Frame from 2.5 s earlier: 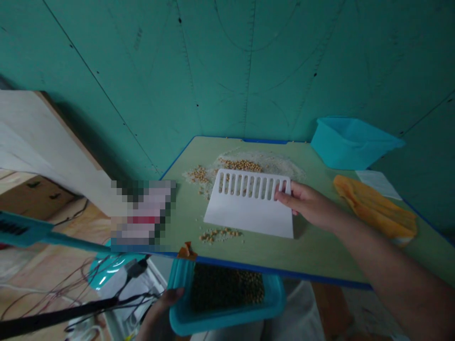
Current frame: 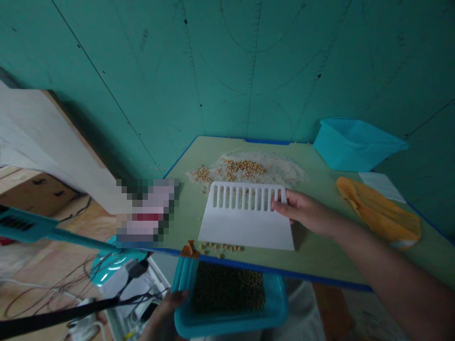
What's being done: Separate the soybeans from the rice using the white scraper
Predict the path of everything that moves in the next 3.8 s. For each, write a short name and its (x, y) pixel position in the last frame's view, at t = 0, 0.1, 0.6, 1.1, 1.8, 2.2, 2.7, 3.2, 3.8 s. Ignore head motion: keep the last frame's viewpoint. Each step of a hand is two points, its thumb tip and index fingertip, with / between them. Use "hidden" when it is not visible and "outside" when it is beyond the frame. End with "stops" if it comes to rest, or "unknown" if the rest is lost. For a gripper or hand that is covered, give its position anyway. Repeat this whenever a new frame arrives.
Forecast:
small batch of soybeans: (222, 247) (221, 249) (220, 251) (220, 253) (223, 254) (225, 254) (223, 253) (224, 254) (234, 260)

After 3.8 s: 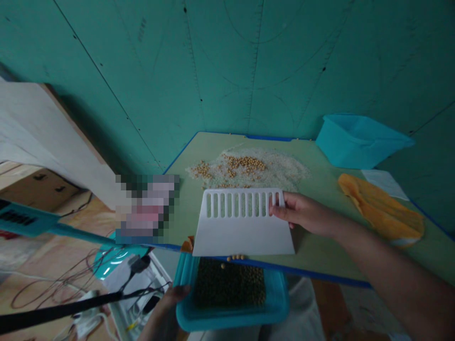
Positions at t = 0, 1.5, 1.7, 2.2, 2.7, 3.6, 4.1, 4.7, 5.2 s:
white slotted scraper: (244, 222) (263, 183) (262, 181) (254, 195) (248, 203) (245, 215) (247, 225) (254, 221) (248, 203)
teal tub containing beans: (231, 292) (230, 294) (230, 293) (230, 292) (230, 292) (240, 294) (244, 295) (245, 295) (225, 292)
left hand: (186, 284)/(192, 271) (187, 286)/(191, 274) (186, 286)/(192, 275) (187, 285)/(192, 273) (188, 286)/(191, 274) (196, 286)/(203, 269) (201, 282)/(207, 271) (200, 284)/(206, 271) (183, 285)/(190, 276)
right hand: (266, 211)/(265, 212) (284, 177)/(280, 178) (282, 179)/(278, 180) (275, 187)/(275, 189) (269, 197)/(270, 197) (268, 204)/(268, 206) (274, 229)/(273, 221) (283, 220)/(283, 218) (270, 200)/(271, 197)

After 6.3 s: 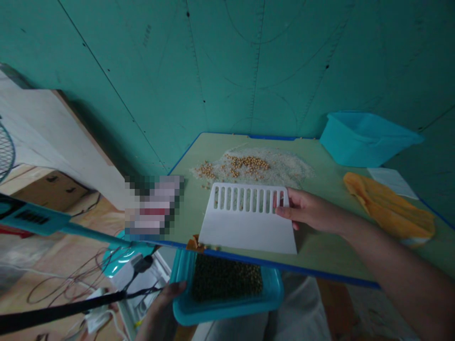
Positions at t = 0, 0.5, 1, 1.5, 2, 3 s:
white slotted scraper: (249, 218) (250, 219) (262, 184) (258, 190) (255, 194) (256, 194)
teal tub containing beans: (227, 286) (228, 287) (228, 287) (229, 288) (228, 288) (246, 296)
left hand: (185, 280)/(189, 275) (186, 280)/(190, 273) (186, 282)/(189, 276) (187, 281)/(192, 274) (186, 281)/(189, 274) (204, 287)/(212, 266)
right hand: (271, 213)/(270, 209) (273, 215)/(273, 211) (282, 187)/(284, 184) (280, 186)/(280, 186) (278, 191)/(277, 188) (280, 194)/(283, 192)

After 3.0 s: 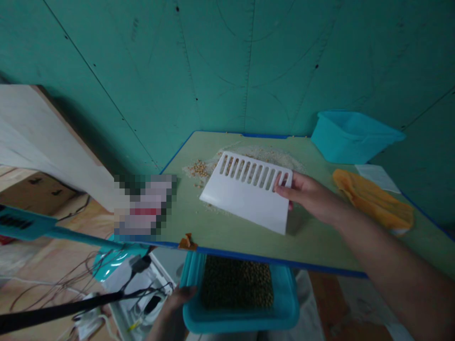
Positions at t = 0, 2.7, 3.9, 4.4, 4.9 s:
white slotted scraper: (248, 191) (218, 197) (244, 191) (240, 197) (237, 202)
teal tub containing beans: (239, 292) hidden (226, 290) stops
right hand: (271, 191)/(275, 189) (235, 177)/(237, 177) (267, 183)/(266, 184) (265, 188)/(263, 189) (263, 191)/(259, 193)

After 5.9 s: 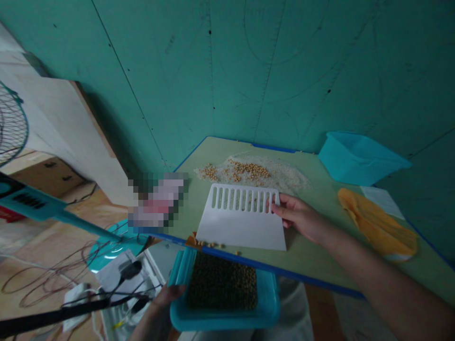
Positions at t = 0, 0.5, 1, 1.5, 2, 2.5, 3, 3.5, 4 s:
white slotted scraper: (242, 216) (251, 229) (265, 198) (262, 205) (258, 210) (258, 215) (258, 219) (257, 222) (257, 234)
right hand: (268, 207)/(264, 207) (281, 225)/(278, 225) (293, 194)/(290, 196) (286, 200)/(284, 201) (283, 204)/(281, 205) (283, 207)/(282, 209) (284, 210)/(282, 212) (283, 213)/(283, 215) (285, 220)/(282, 222)

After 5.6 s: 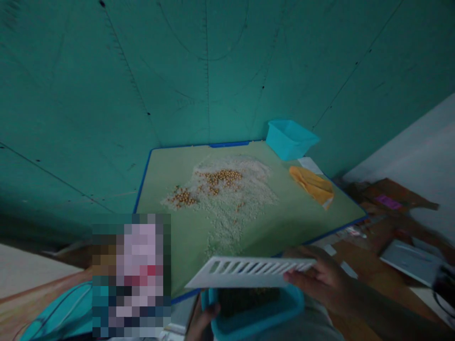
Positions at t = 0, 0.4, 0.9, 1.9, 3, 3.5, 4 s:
white slotted scraper: (249, 272) (235, 254) (247, 207) (289, 178) (290, 196) stops
teal tub containing beans: (252, 310) (251, 308) (254, 298) (251, 302) (259, 294) (256, 297) (252, 299)
pile of white rice: (233, 195) (233, 195) (248, 177) (245, 174) (250, 172) stops
left hand: (216, 302)/(210, 291) (215, 301)/(205, 297) (217, 304)/(208, 304) (202, 290)/(205, 287) (224, 299)/(220, 286) (220, 301)/(217, 292) (212, 302)/(210, 298)
right hand: (286, 275)/(280, 270) (264, 259)/(264, 262) (264, 214)/(265, 216) (303, 183)/(301, 183) (308, 198)/(303, 196) stops

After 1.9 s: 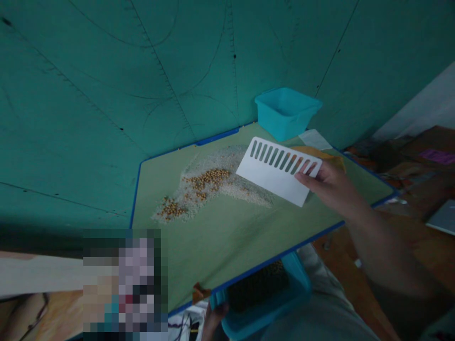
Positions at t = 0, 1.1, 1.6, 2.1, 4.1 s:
white slotted scraper: (279, 170) (281, 192) (283, 194) (281, 191) (270, 198)
left hand: (212, 288)/(216, 283) (224, 303)/(222, 289) (222, 304)/(221, 293) (218, 303)/(217, 297) (217, 302)/(217, 294)
right hand: (295, 175)/(294, 173) (301, 194)/(298, 189) (303, 194)/(300, 191) (302, 195)/(299, 190) (290, 199)/(288, 195)

